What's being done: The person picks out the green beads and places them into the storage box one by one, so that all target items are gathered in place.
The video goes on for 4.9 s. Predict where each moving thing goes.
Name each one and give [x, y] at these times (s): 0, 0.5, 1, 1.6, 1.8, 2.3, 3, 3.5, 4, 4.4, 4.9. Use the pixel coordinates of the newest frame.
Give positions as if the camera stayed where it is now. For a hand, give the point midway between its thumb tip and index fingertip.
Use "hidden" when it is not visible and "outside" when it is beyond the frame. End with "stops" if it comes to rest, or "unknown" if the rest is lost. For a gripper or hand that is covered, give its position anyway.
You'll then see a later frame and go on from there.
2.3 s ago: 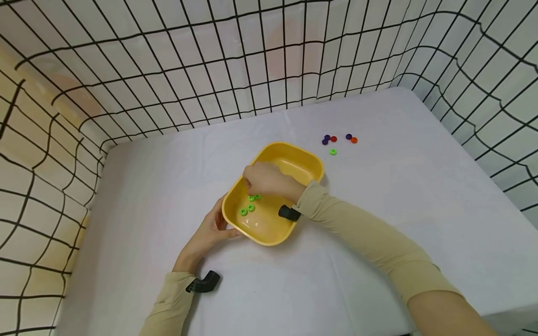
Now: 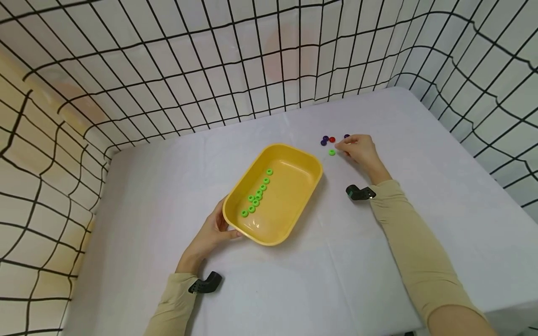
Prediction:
green ring bead: [332, 152] [332, 152] [331, 152] [331, 151] [331, 151] [332, 151] [308, 131] [264, 161] [263, 180] [263, 195] [265, 195]
right hand: [342, 146] [337, 150] [335, 153] [335, 154] [335, 154] [336, 152] [313, 133] [271, 160] [272, 181] [268, 187] [267, 189]

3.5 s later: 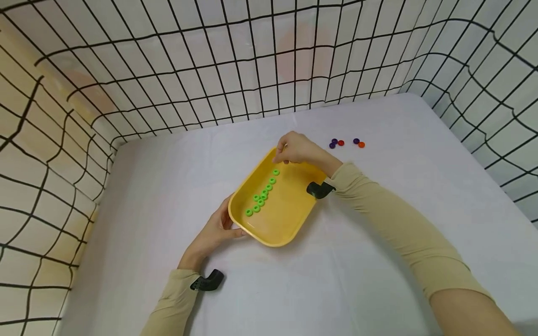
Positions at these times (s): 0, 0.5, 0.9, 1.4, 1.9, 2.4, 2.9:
green ring bead: [274, 161] [272, 180] [271, 195] stops
right hand: [281, 161] [281, 181] [276, 188] [275, 190] [273, 184] [281, 169] [325, 168]

